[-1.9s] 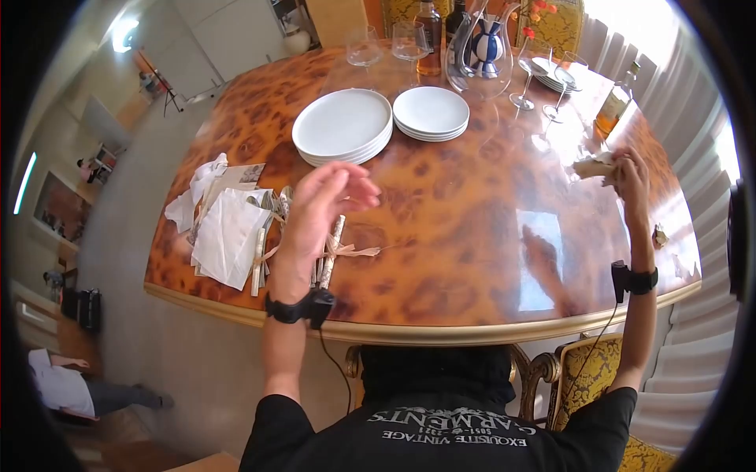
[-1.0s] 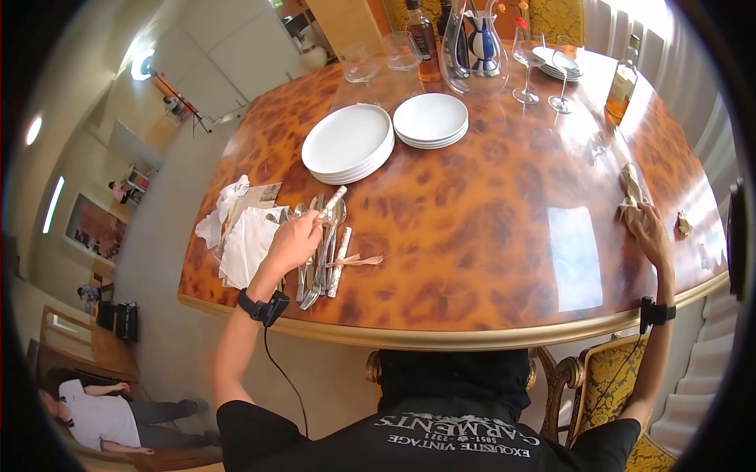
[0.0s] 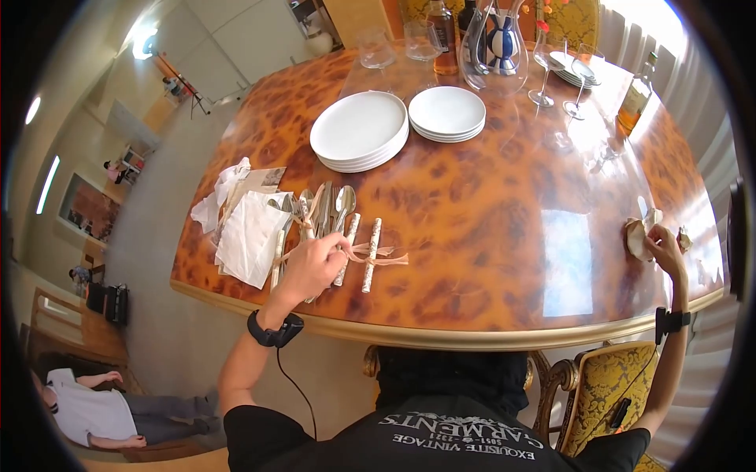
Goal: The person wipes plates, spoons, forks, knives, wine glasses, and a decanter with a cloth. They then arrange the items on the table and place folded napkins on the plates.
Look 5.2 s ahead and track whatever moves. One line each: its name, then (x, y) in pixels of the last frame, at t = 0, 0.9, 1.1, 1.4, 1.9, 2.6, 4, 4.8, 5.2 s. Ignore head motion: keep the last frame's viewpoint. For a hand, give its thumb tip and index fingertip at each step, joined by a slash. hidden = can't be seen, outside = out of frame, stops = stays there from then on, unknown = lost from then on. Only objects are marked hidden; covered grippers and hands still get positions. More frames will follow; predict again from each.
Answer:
beige cloth: (641, 235) (637, 233) (637, 232) (638, 232) (639, 231) (640, 231) (595, 194) (523, 180) (532, 172)
silver fork: hidden hidden hidden hidden (293, 208) (498, 214) (519, 209) (506, 194) (509, 195)
silver spoon: hidden hidden hidden (311, 220) (304, 196) hidden hidden hidden (494, 225)
silver spoon: hidden hidden hidden (303, 245) (289, 251) hidden hidden hidden hidden
left hand: (345, 251)/(342, 254) (334, 236)/(320, 239) (329, 234)/(319, 238) (315, 217)/(312, 229) (301, 202)/(303, 218) (474, 233)/(470, 232) (534, 192)/(543, 191) (517, 182)/(519, 194) (497, 204)/(503, 215)
right hand: (649, 239)/(652, 242) (644, 238)/(647, 242) (644, 237)/(647, 241) (644, 237)/(647, 241) (644, 237)/(647, 241) (643, 236)/(646, 241) (615, 199)/(613, 205) (527, 176)/(528, 164) (538, 164)/(541, 155)

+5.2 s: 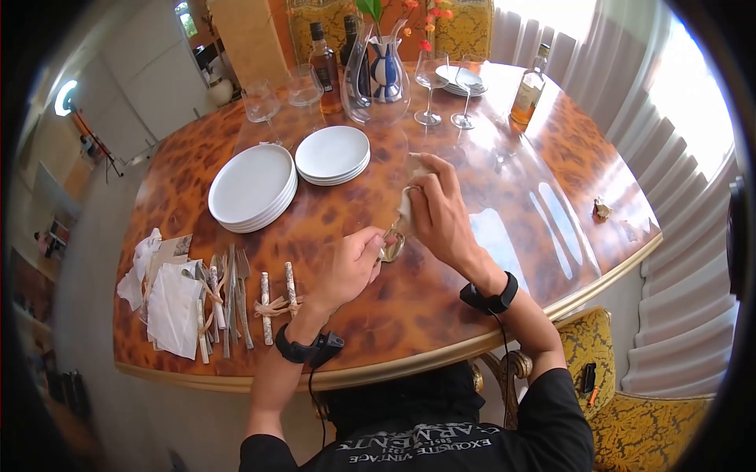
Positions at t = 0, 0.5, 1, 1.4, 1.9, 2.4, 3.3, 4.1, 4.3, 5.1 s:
beige cloth: (410, 203) (418, 167) (445, 177) (394, 200) (377, 226) (370, 223) (357, 272) (385, 181) (365, 203) (461, 299)
silver fork: (393, 229) (374, 239) (371, 264) (368, 284) (375, 287) (386, 249) (314, 231) (337, 249) (300, 209) (393, 223)
left hand: (381, 241)/(392, 248) (364, 233)/(375, 253) (373, 246)/(385, 261) (370, 246)/(390, 256) (388, 257)/(396, 252) (381, 256)/(392, 260) (287, 210)/(306, 222) (315, 209)/(335, 191) (306, 210)/(347, 189) (397, 202)/(403, 181)
right hand: (415, 193)/(417, 184) (405, 220)/(383, 198) (467, 178)/(455, 163) (388, 256)/(364, 228) (382, 232)/(383, 224) (382, 229)/(392, 219) (390, 297)/(367, 267) (412, 189)/(400, 160) (336, 243)/(318, 213) (449, 245)/(443, 279)

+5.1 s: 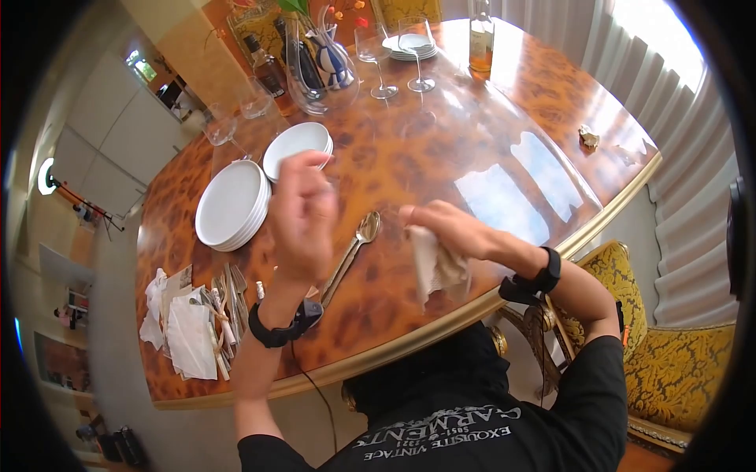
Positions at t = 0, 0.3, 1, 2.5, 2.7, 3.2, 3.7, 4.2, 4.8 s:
beige cloth: (436, 264) (481, 276) (505, 143) (359, 213) (337, 232) (357, 217) (350, 228) (353, 205) (341, 218)
silver fork: (344, 204) (377, 201) (482, 105) (474, 109) stops
silver spoon: (351, 253) (350, 253) (347, 254) (353, 209) (350, 215) (344, 232) (342, 236) (347, 222) (306, 209)
left hand: (324, 184)/(326, 162) (426, 207)/(436, 174) (336, 260)/(328, 251) (337, 225)/(343, 233) (333, 227)/(340, 232) (336, 244)/(342, 254) (334, 249)/(338, 262) (333, 251)/(341, 266) (304, 234)/(316, 247)
right hand: (405, 211)/(415, 248) (442, 224)/(450, 237) (493, 110)/(492, 119) (356, 173)/(357, 172) (324, 212)/(322, 204) (343, 173)/(358, 175) (325, 198)/(337, 187) (341, 151)/(339, 168) (357, 200)/(334, 174)

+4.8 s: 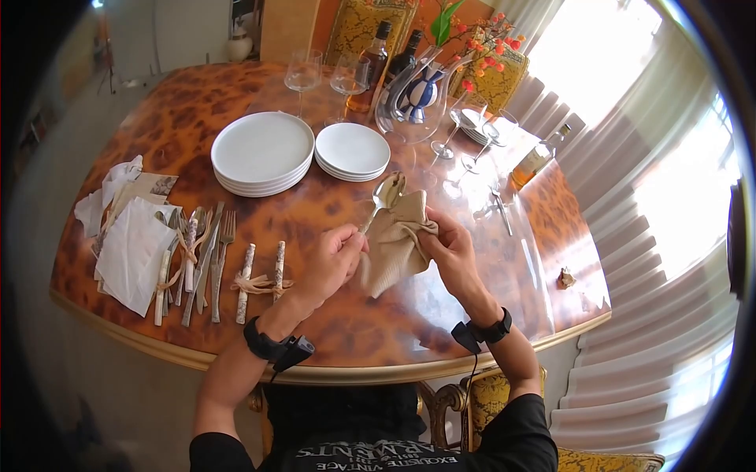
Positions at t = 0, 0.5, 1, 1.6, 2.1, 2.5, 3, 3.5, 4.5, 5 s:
beige cloth: (397, 242) (434, 209) (427, 210) (443, 267) (442, 310) (461, 279) (434, 250) (427, 217) (476, 212) (496, 210)
silver fork: (502, 211) (502, 211) (502, 211) (502, 211) (502, 211) (502, 211) (502, 211) (502, 211) (502, 193) (500, 202)
silver spoon: (373, 215) (390, 216) (419, 226) (428, 248) (381, 235) (432, 224) (421, 188) (408, 182) (416, 182) (414, 180)
left hand: (361, 235)/(363, 253) (377, 242)/(383, 258) (427, 217)/(402, 187) (431, 200)/(432, 187) (349, 147)/(369, 153) (415, 162)/(425, 153) (398, 198)/(397, 194) (417, 203)/(408, 207) (419, 187)/(412, 194) (416, 190)/(408, 196)
right hand: (421, 236)/(415, 203) (447, 200)/(443, 195) (424, 247)/(432, 214) (439, 270)/(437, 252) (451, 310)/(434, 301) (454, 246)/(447, 267) (430, 206)/(428, 220) (404, 196)/(412, 194) (501, 197)/(502, 203) (496, 199)/(504, 205)

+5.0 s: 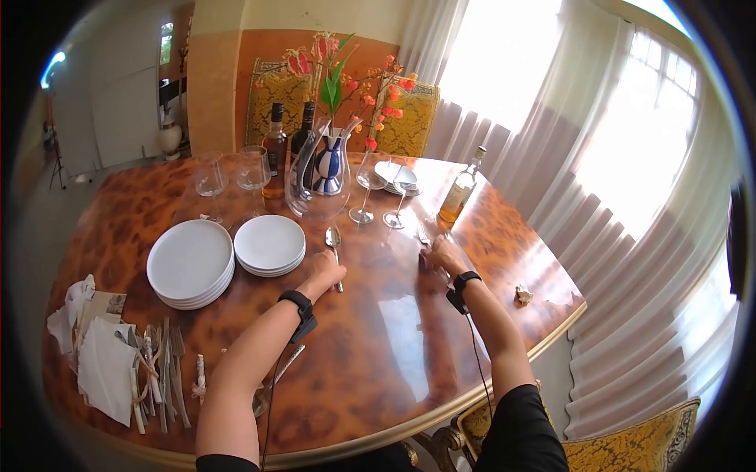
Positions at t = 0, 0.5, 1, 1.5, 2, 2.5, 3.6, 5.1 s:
beige cloth: (428, 260) (408, 276) (388, 283) (388, 280) (397, 331) (397, 346) (392, 330) (367, 282)
silver fork: (430, 249) (388, 255) (356, 256) stops
silver table knife: (165, 372) (165, 372) (165, 372) (165, 372) (165, 372) (165, 373) (217, 317) hidden
left hand: (339, 267)/(333, 275) (312, 321)/(301, 316) (282, 382)/(270, 374) (276, 372)/(263, 369) (128, 274)/(130, 272) (169, 373)/(156, 374) (212, 326)/(216, 337) (348, 324)/(342, 314)
right hand: (424, 249)/(435, 252) (381, 248)/(384, 256) (349, 249)/(363, 249) (362, 243)/(368, 249) (376, 290)/(373, 298) (371, 310)/(367, 317) (385, 291)/(377, 294) (368, 284)/(363, 265)

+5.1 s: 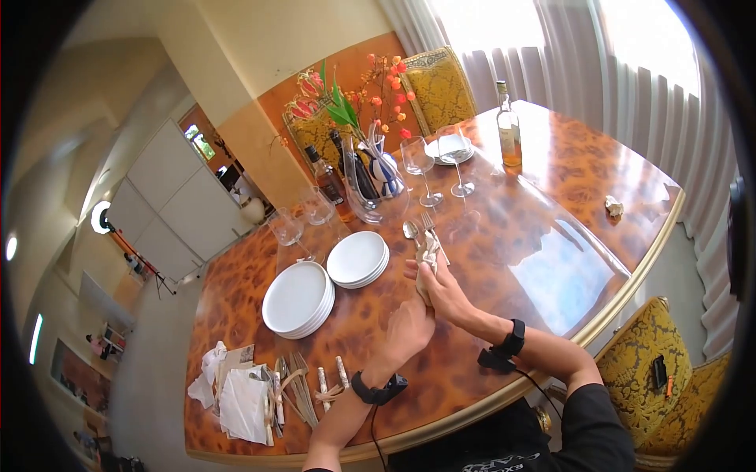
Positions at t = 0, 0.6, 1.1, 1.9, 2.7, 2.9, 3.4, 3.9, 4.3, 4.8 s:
beige cloth: (428, 260) (407, 268) (376, 295) (376, 289) (384, 331) (373, 289) (445, 251) (458, 307) (478, 278) (477, 277)
silver table knife: hidden (393, 259) (330, 264) (350, 274) (346, 286) (356, 288) (385, 296) (409, 245) (435, 240) (426, 250)
left hand: (426, 303)/(421, 295) (402, 276)/(407, 261) (330, 265)/(348, 265) (341, 273)/(366, 257) (333, 265)/(356, 265) (380, 274)/(399, 283) (379, 265)/(396, 279) (338, 265)/(359, 257) (277, 322)/(285, 318) (275, 326)/(282, 324)
right hand: (425, 261)/(422, 246) (407, 291)/(404, 259) (388, 320)/(375, 300) (374, 309)/(366, 287) (394, 322)/(384, 309) (395, 292)/(382, 276) (448, 233)/(447, 226) (428, 262)/(433, 283) (442, 240)/(445, 256) (434, 259)/(448, 258)

